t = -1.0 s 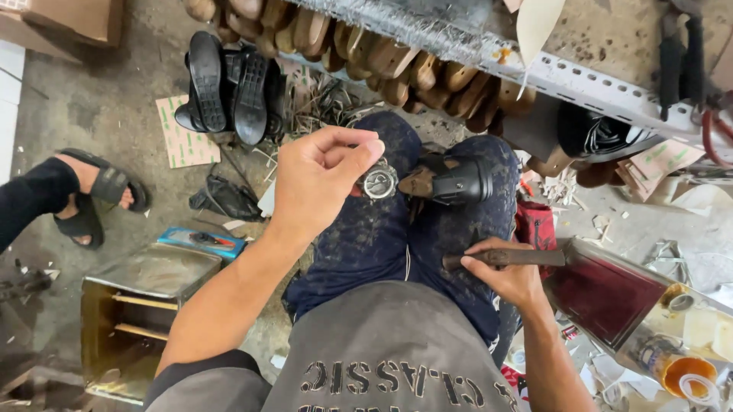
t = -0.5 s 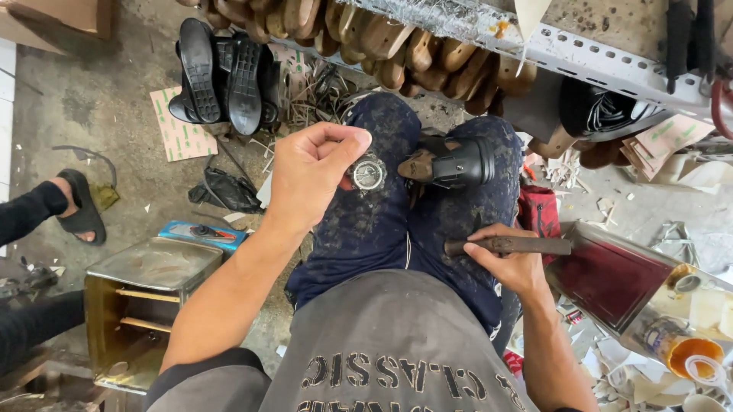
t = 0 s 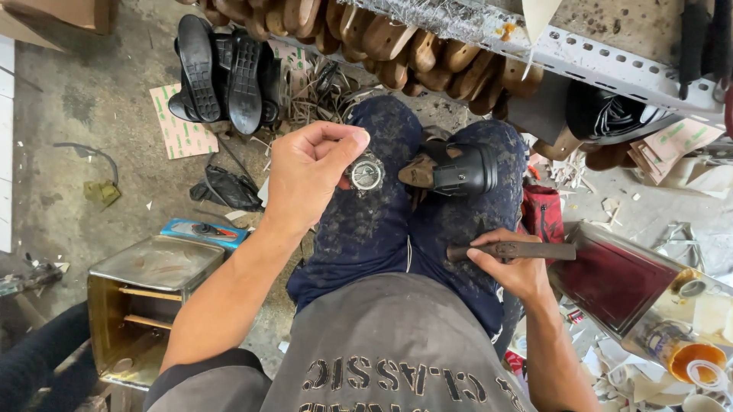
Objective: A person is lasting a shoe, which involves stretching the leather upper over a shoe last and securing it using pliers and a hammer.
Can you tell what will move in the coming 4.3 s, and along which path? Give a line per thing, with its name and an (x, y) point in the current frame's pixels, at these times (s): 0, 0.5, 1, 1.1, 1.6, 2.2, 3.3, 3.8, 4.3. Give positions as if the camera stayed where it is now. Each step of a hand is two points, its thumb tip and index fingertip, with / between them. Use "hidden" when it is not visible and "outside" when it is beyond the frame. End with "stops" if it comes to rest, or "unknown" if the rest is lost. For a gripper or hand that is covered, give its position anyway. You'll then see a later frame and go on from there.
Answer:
dark metal shoemaker's hammer: (512, 251) (513, 250) (514, 248) (514, 245) (514, 244) (528, 260) (560, 238) (547, 239) (576, 226)
black leather shoe on wooden last: (450, 169) (450, 169) (450, 169) (450, 169) (450, 169) (450, 169) (447, 160) (443, 160) (434, 175)
small round metal tin: (365, 174) (364, 157) hidden hidden hidden hidden hidden hidden hidden
left hand: (359, 140)/(360, 135) (359, 118)/(358, 114) outside outside outside (410, 117)/(423, 104) (475, 166)/(468, 177) (466, 184)/(462, 189) (403, 165)/(419, 170)
right hand: (467, 252)/(472, 241) (469, 253)/(472, 242) (469, 251)/(473, 242) (471, 250)/(475, 242) (470, 249)/(473, 241) (481, 248)/(490, 236) (506, 217)/(514, 206) (502, 215)/(510, 208) (536, 212)/(542, 202)

